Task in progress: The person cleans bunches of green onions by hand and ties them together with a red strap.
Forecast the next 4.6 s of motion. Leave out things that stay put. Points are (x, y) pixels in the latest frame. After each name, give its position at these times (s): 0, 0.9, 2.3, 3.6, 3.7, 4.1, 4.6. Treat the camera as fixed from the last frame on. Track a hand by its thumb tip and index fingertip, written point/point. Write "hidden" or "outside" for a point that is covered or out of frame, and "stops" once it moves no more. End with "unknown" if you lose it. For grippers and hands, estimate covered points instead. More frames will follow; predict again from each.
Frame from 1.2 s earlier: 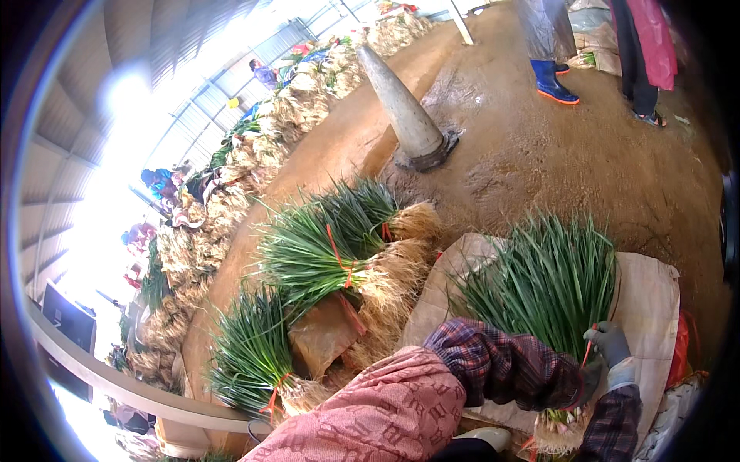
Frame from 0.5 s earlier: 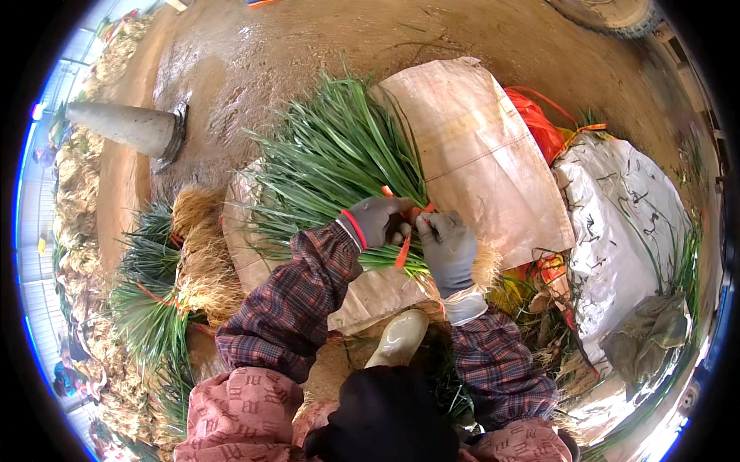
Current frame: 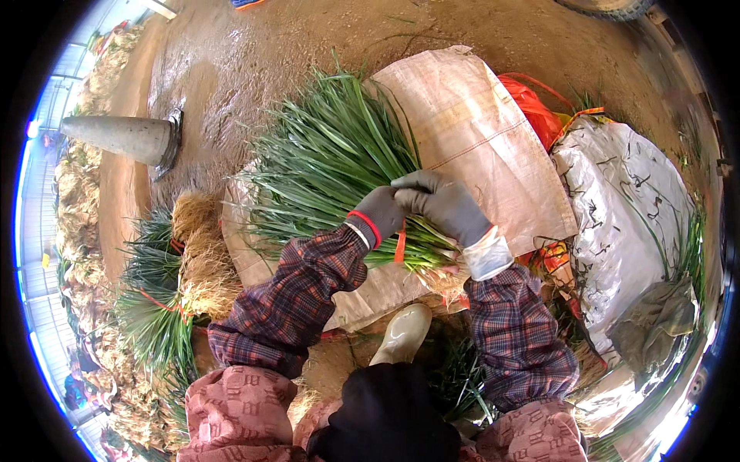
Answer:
bunch of green onions: (356, 185) (362, 184) (359, 188) (359, 180) (363, 186) (372, 181) (375, 162)
red tying strap: (401, 237) (405, 231) (416, 220) (400, 231) (415, 210) (424, 200) (413, 189)
left hand: (414, 209)/(411, 207) (415, 214)/(406, 206) (384, 216)/(396, 227) (393, 219)/(395, 235) (409, 235)/(405, 248) (407, 231)/(418, 181) (388, 217)/(403, 177)
right hand: (399, 195)/(398, 187) (426, 203)/(426, 203) (430, 220)/(438, 217) (367, 177)/(386, 196) (384, 133)/(394, 156) (469, 120)/(454, 117) (508, 235)/(503, 218)

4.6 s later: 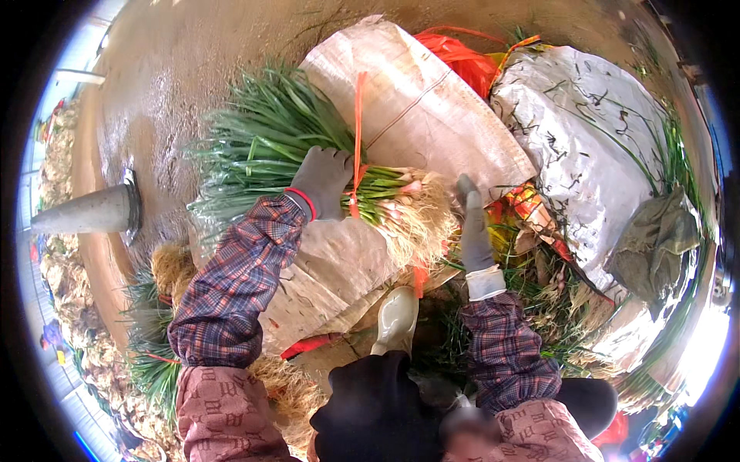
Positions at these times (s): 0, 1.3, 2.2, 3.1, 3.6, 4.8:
bunch of green onions: (312, 162) (287, 186) (298, 138) (322, 173) (322, 174) (322, 216)
red tying strap: (357, 176) (371, 166) (359, 141) (391, 181) (394, 192) (400, 197)
left hand: (341, 211)/(345, 167) (328, 169)/(345, 134) (361, 140)/(357, 118) (384, 172)/(379, 160) (393, 206)/(385, 160) (430, 239)/(432, 224)
right hand: (468, 193)/(460, 177) (380, 187)/(391, 180) (343, 158)/(348, 185) (370, 206)/(370, 228) (388, 275)/(403, 277) (445, 188)/(456, 147)

